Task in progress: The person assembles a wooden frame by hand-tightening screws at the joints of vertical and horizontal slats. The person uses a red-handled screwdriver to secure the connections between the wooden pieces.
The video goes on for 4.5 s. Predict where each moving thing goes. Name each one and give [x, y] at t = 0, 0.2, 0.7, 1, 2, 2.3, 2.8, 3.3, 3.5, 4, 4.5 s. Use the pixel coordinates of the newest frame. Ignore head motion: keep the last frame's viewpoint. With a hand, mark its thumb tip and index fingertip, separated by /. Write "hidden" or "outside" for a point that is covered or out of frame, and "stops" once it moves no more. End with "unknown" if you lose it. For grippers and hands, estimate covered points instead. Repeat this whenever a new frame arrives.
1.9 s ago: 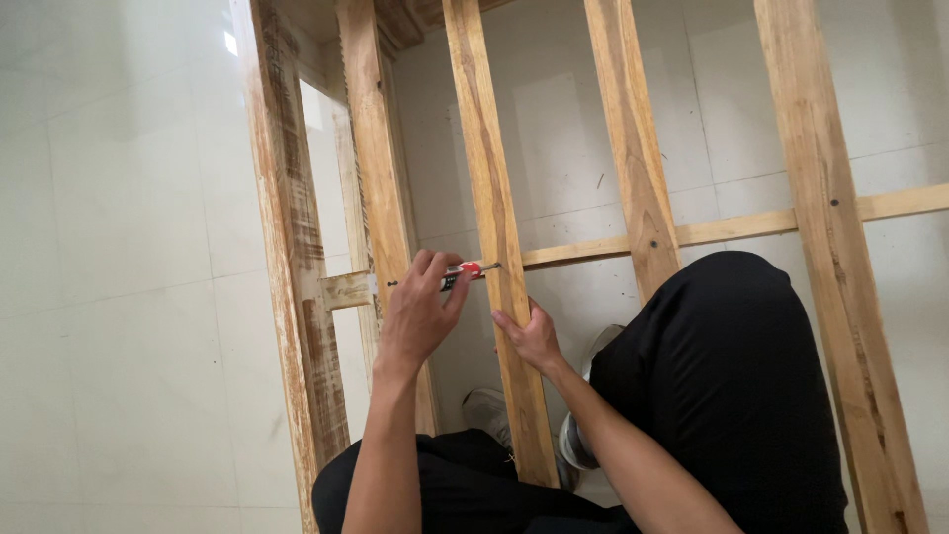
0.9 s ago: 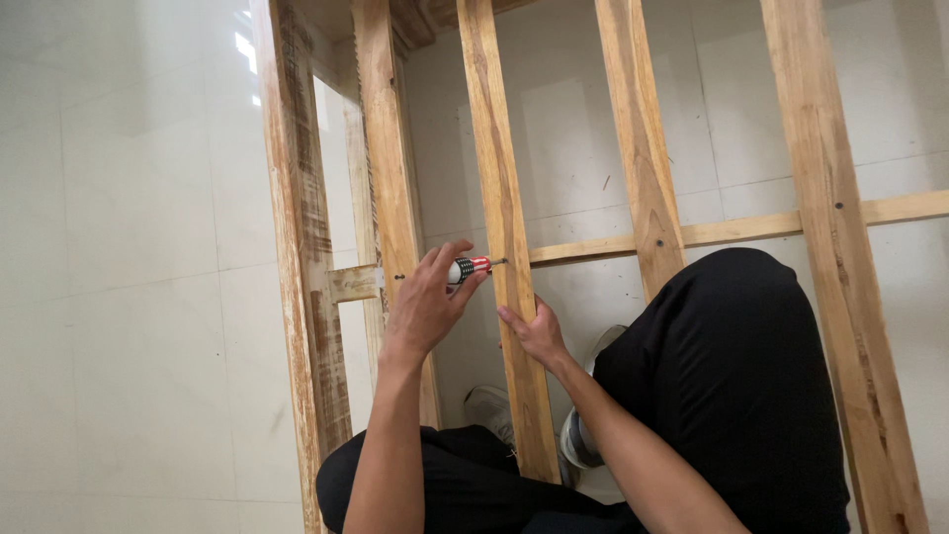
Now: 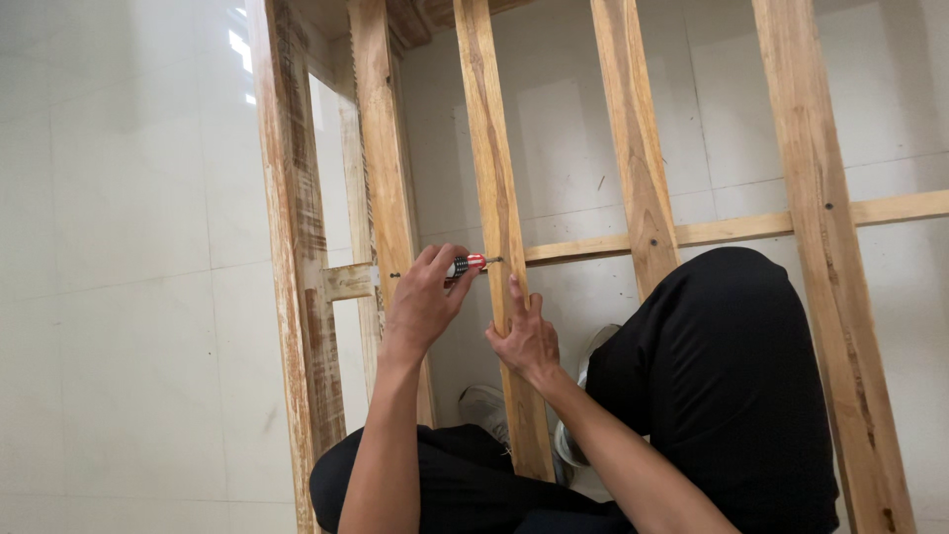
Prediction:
red-handled screwdriver: [472, 263] [472, 264] [473, 265] [473, 261] [473, 264] [468, 270] [462, 274] [487, 256] [548, 214] [766, 214] [699, 219]
left hand: [475, 273]/[467, 258] [483, 272]/[465, 259] [476, 278]/[472, 261] [487, 276]/[470, 257] [485, 272]/[469, 257] [479, 278]/[465, 265] [473, 283]/[461, 269] [499, 262]/[483, 247] [566, 228]/[549, 200] [786, 254]/[783, 199] [685, 236]/[689, 195]
right hand: [495, 329]/[513, 276] [493, 326]/[510, 274] [493, 327]/[505, 279] [493, 327]/[505, 281] [487, 320]/[506, 277] [500, 276]/[517, 281] [506, 279]/[515, 287] [536, 292]/[564, 248] [606, 260]/[600, 201] [733, 247]/[747, 210] [678, 231]/[696, 220]

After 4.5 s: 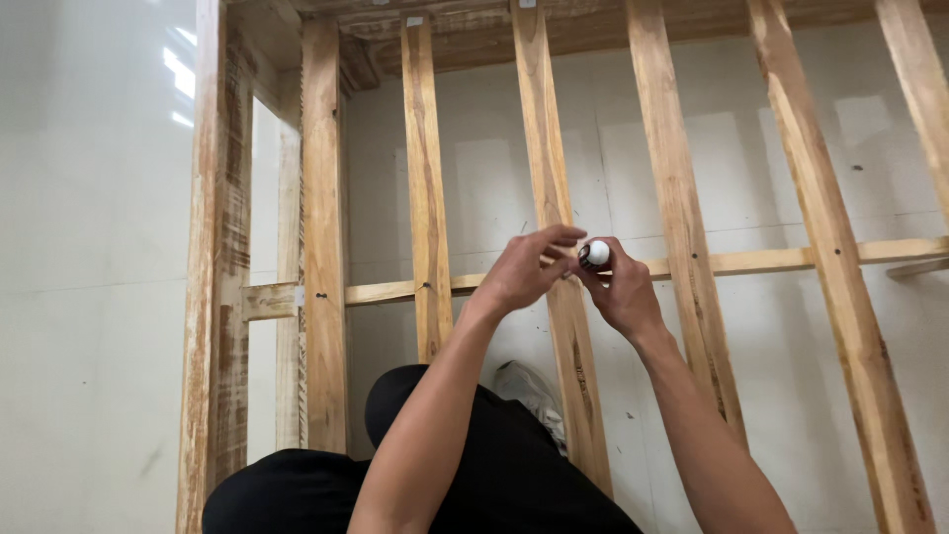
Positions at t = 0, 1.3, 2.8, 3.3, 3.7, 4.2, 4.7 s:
red-handled screwdriver: [592, 255] [575, 265] [582, 275] [583, 263] [577, 276] [579, 272] [573, 261]
left hand: [578, 266]/[582, 234] [489, 280]/[495, 260] [477, 319]/[477, 304] stops
right hand: [575, 264]/[589, 256] [563, 266]/[602, 268] [577, 285]/[594, 270] [567, 269]/[594, 260] [562, 277]/[598, 266] [578, 281]/[597, 279] [552, 272]/[579, 259]

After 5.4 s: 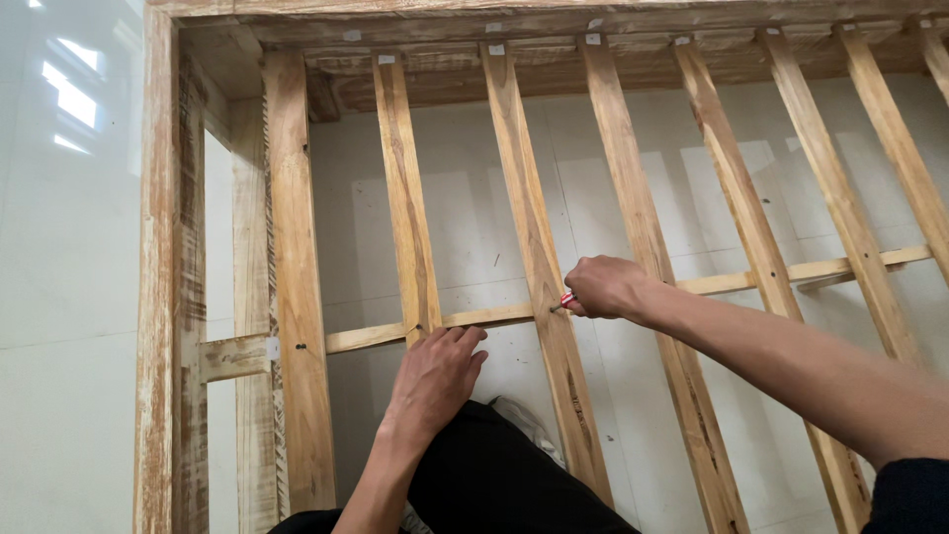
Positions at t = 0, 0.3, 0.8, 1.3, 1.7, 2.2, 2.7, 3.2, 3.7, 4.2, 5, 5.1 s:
right hand: [574, 309]/[591, 303] [576, 310]/[591, 302] [581, 309]/[590, 298] [587, 310]/[589, 303] [592, 295]/[593, 304] [568, 305]/[585, 300] stops

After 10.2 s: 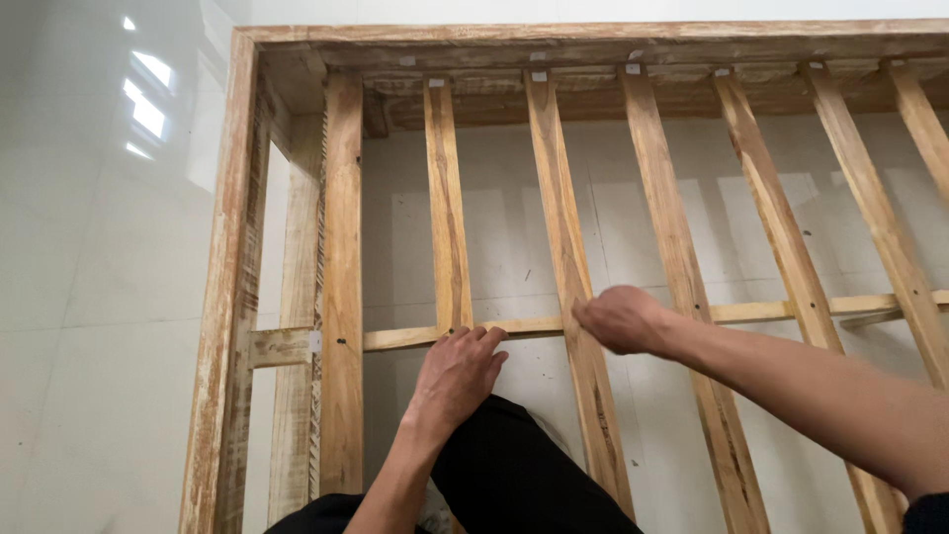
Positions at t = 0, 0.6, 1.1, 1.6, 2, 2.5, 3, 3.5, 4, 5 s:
right hand: [604, 329]/[610, 329] [598, 318]/[618, 309] [610, 326]/[622, 312] [618, 322]/[621, 310] [601, 338]/[612, 313] [599, 309]/[603, 316] [599, 321]/[608, 314] [604, 324]/[608, 319] [604, 326]/[611, 319] [578, 334]/[590, 333]

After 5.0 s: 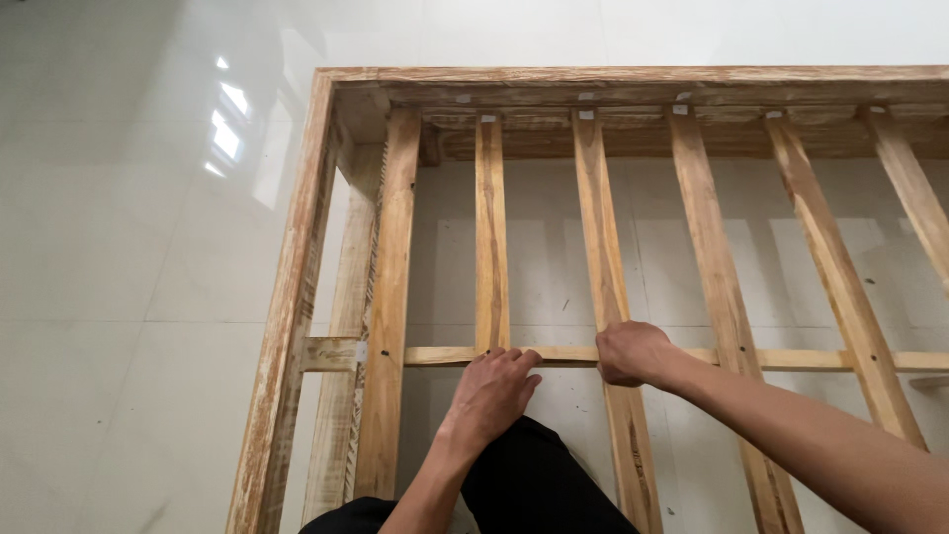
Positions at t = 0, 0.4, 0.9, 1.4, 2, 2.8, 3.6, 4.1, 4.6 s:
right hand: [614, 366]/[626, 366] [621, 355]/[627, 351] [633, 349]/[645, 354] [637, 347]/[652, 351] [635, 345]/[649, 351] [641, 342]/[651, 351] [647, 341]/[646, 352] [648, 339]/[644, 350] [640, 344]/[639, 346]

